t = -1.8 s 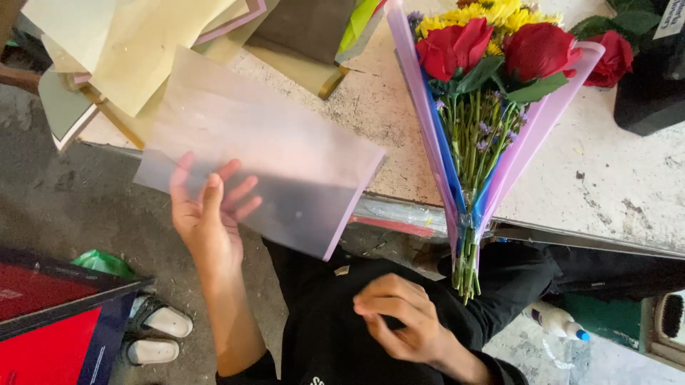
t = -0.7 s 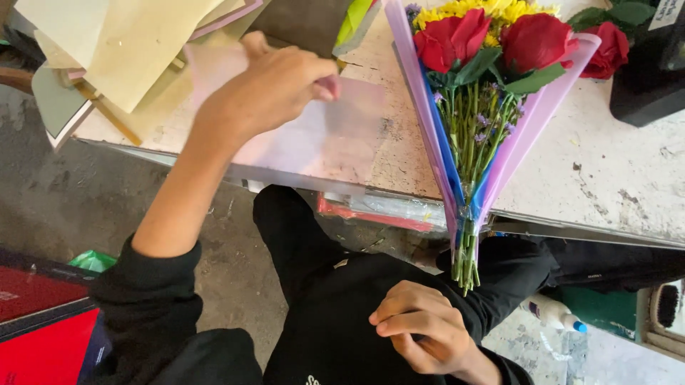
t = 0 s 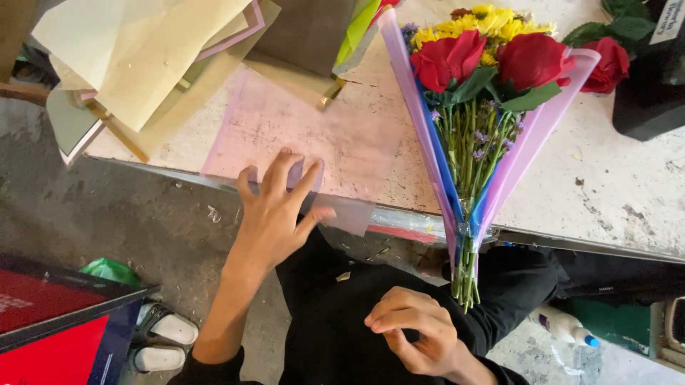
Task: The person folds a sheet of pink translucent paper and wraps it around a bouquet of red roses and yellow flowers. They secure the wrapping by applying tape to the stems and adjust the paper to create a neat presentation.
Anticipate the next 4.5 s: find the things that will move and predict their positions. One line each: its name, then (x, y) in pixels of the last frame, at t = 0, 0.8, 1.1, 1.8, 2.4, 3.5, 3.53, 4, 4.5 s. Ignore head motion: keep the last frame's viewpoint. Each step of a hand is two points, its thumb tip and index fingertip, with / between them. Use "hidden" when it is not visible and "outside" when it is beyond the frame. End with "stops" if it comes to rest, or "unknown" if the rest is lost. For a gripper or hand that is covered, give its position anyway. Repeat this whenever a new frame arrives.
pink translucent paper sheet: (305, 144) (289, 163) (291, 164) (297, 163) (294, 154) (294, 154) (294, 154) (298, 151) (300, 163)
left hand: (333, 208)/(319, 165) (300, 206)/(306, 184) (293, 200)/(292, 183) (256, 194)/(257, 180) (242, 191)/(243, 180) (220, 163)/(191, 142) (220, 162)/(191, 141) (219, 159)/(200, 146) (217, 164)/(200, 151)
right hand: (386, 325)/(374, 326) (351, 238)/(335, 222) (345, 220)/(334, 220) (351, 206)/(343, 204) (346, 191)/(351, 192) (360, 161)/(368, 161) (361, 161)/(368, 161) (365, 162)/(370, 166) (371, 162)/(378, 165)

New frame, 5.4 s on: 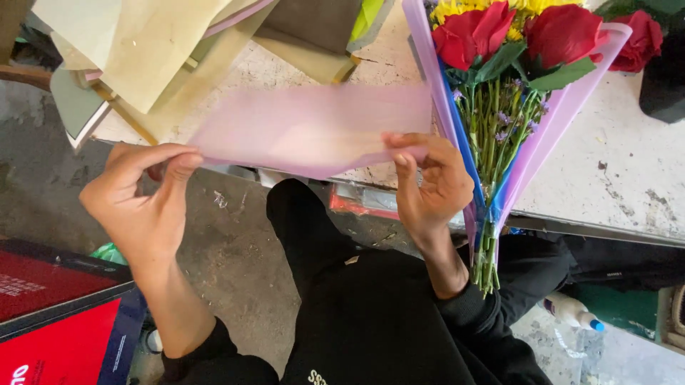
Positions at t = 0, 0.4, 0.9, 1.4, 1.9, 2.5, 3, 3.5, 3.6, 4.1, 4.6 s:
left hand: (194, 150)/(190, 149) (252, 164)/(267, 149) (269, 165)/(294, 138) (270, 164)/(283, 145) (247, 148)/(245, 153) (242, 143)/(228, 145) (228, 149)/(223, 139) (231, 144)/(229, 128) (249, 153)/(259, 142) (345, 187)/(334, 151) (350, 183)/(330, 145)
right hand: (402, 155)/(406, 147) (371, 157)/(381, 150) (383, 173)/(387, 164) (389, 155)/(392, 154) (381, 140)/(389, 140) (384, 136)/(392, 141) (384, 131)/(393, 137) (385, 131)/(394, 134) (388, 132)/(394, 134) (391, 134)/(394, 134) (393, 128)/(397, 128)

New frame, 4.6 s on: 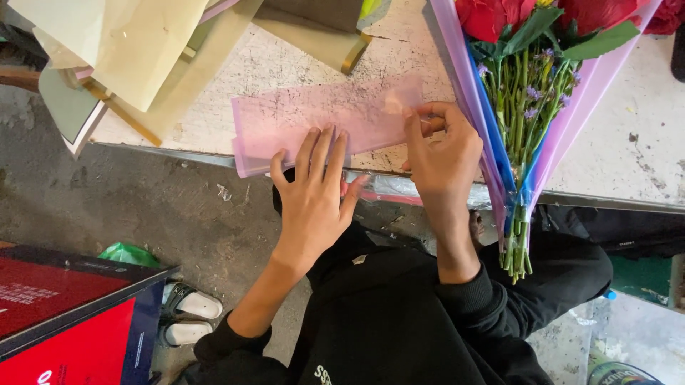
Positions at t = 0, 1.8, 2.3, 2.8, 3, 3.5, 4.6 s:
pink translucent paper sheet: (324, 121) (333, 119) (342, 114) (340, 114) (344, 115) stops
left hand: (369, 175)/(346, 135) (372, 170)/(343, 130) (380, 167)/(350, 127) (375, 165)/(349, 126) (378, 167)/(351, 126) (375, 171)/(347, 127) (373, 175)/(346, 130)
right hand: (414, 112)/(417, 112) (675, 255)/(618, 252) unknown

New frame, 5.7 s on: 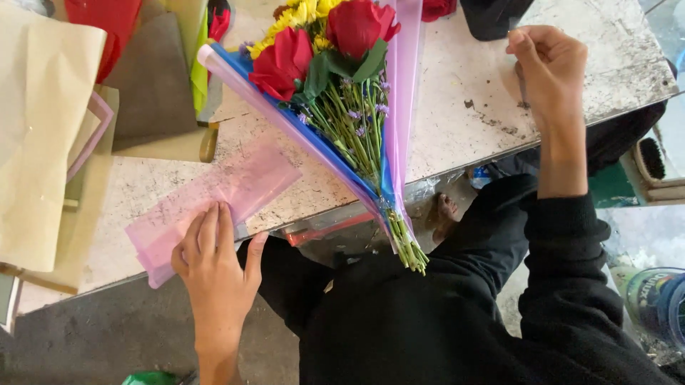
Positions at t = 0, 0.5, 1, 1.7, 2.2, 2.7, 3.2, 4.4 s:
pink translucent paper sheet: (214, 200) (210, 208) (193, 214) (197, 214) (197, 214) (198, 213) (199, 213) (203, 210)
piece of clear tape: (514, 28) (368, 142) (199, 207) (201, 203) stops
right hand: (511, 42)/(503, 58) (374, 154)/(372, 150) (197, 202)/(211, 203) (193, 201)/(213, 200) (197, 202)/(223, 203) (200, 193)/(220, 202) (199, 197)/(216, 199) (197, 199)/(210, 197)

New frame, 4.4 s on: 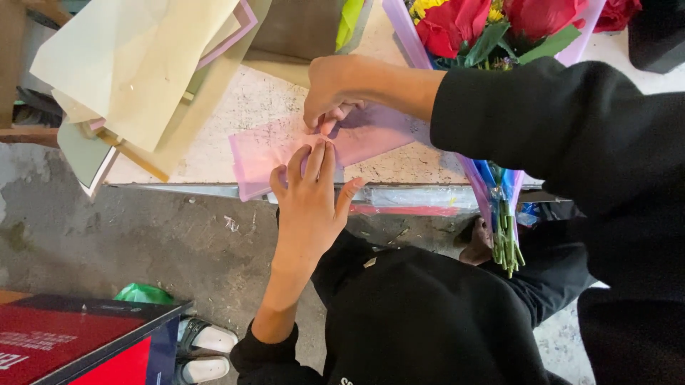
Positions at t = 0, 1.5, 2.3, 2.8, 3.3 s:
pink translucent paper sheet: (319, 139) (317, 140) (311, 156) (317, 248) (330, 208)
left hand: (361, 180)/(330, 145) (361, 184)/(331, 148) (345, 186)/(329, 161) (353, 264)/(316, 219) (396, 242)/(389, 210)
right hand: (314, 127)/(332, 128) (336, 108)/(363, 108) (363, 154)/(373, 149) (392, 265)/(383, 260) (443, 257)/(461, 190)

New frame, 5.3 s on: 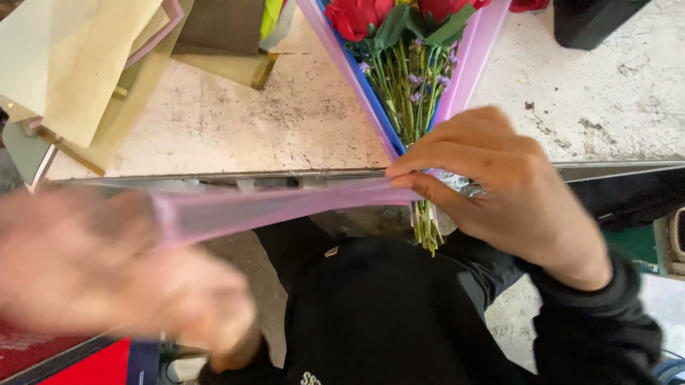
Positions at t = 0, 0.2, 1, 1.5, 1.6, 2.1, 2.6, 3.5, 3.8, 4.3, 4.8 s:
pink translucent paper sheet: (289, 205) (326, 208) (406, 156) (418, 128) (421, 127) (412, 108) (392, 96) (357, 120) (362, 109) (364, 123) (365, 127)
right hand: (405, 194)/(395, 173) (414, 165)/(396, 175) (449, 143)/(466, 107) (463, 132)/(485, 95) (465, 123)/(498, 78) (394, 187)/(411, 167) (399, 182)/(416, 169) (414, 197)/(436, 187) (418, 188)/(438, 186) (422, 186)/(435, 191) (429, 185)/(441, 190)

